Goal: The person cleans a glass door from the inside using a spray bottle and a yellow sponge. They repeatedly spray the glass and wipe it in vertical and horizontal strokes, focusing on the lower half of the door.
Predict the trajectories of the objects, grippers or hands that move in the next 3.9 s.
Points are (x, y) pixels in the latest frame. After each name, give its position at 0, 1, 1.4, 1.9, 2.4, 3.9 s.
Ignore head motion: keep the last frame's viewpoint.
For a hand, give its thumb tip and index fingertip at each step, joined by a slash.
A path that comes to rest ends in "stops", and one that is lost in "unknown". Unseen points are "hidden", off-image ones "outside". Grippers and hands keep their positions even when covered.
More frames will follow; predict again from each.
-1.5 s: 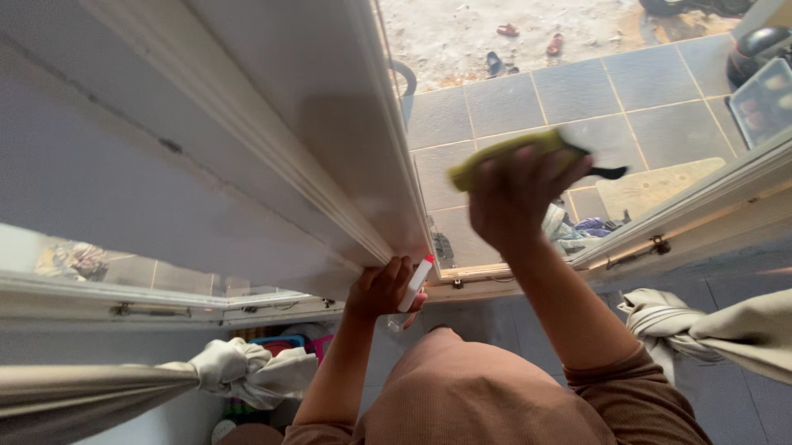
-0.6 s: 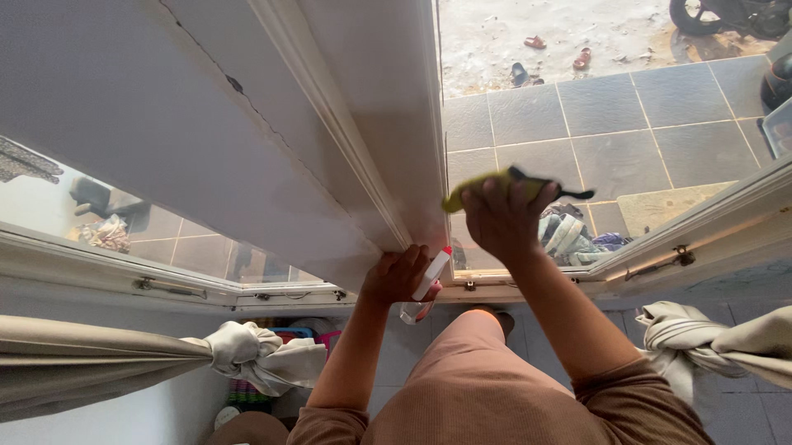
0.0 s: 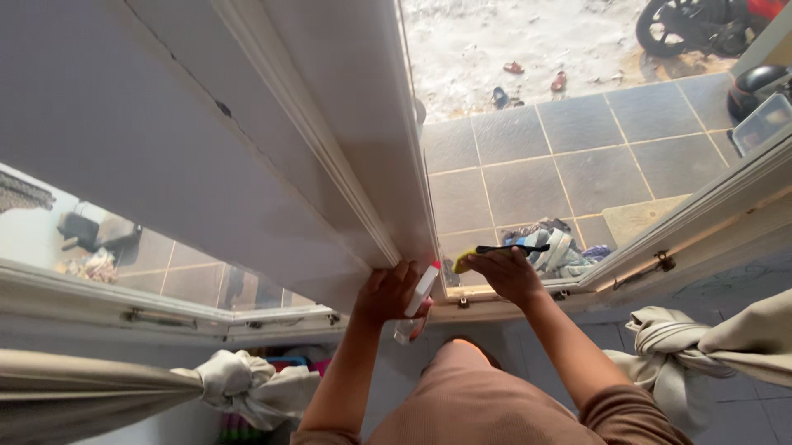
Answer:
yellow cleaning cloth with black loop: (486, 255) (608, 204) (516, 205) (635, 185) (603, 185) (481, 228)
right hand: (478, 260)/(460, 250) (572, 223)/(613, 203) (486, 220)/(498, 206) (590, 204)/(639, 178) (561, 207)/(597, 186) (456, 238)/(460, 229)

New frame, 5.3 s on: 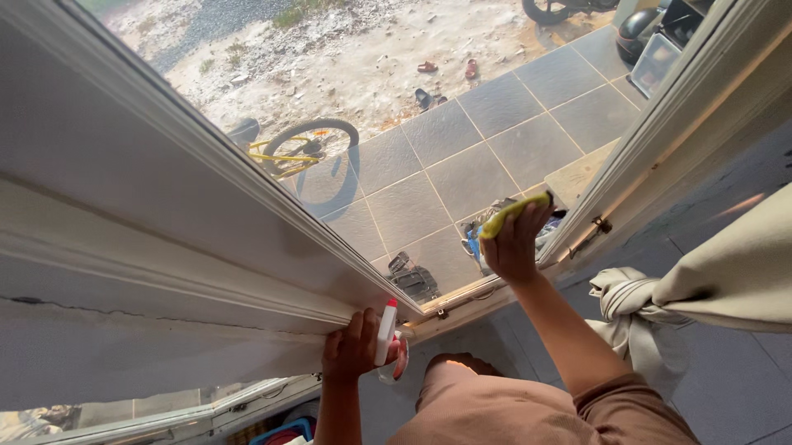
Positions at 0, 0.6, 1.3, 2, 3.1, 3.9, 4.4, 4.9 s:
yellow cleaning cloth with black loop: (516, 209) (572, 164) (629, 70) (544, 213) (434, 270) (426, 269) (569, 167) (424, 247)
right hand: (487, 237)/(512, 213) (537, 193)/(584, 158) (586, 119)/(672, 69) (542, 215)/(573, 211) (415, 282)/(407, 273) (409, 283)/(396, 276) (544, 197)/(588, 160) (412, 268)/(406, 258)

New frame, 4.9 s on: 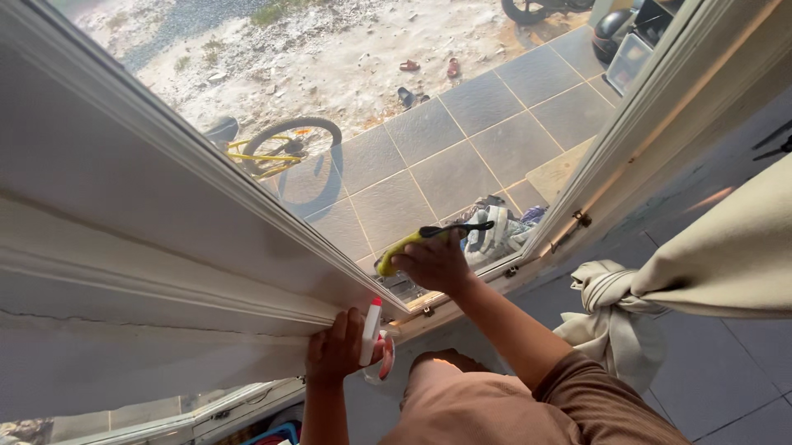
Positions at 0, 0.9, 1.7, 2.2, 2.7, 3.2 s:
yellow cleaning cloth with black loop: (412, 242) (453, 222) (526, 149) (383, 212) (571, 105) (535, 97)
right hand: (401, 263)/(395, 254) (433, 234)/(436, 228) (500, 180)/(545, 140) (362, 243)/(351, 237) (540, 140)/(600, 97) (500, 137)/(548, 90)

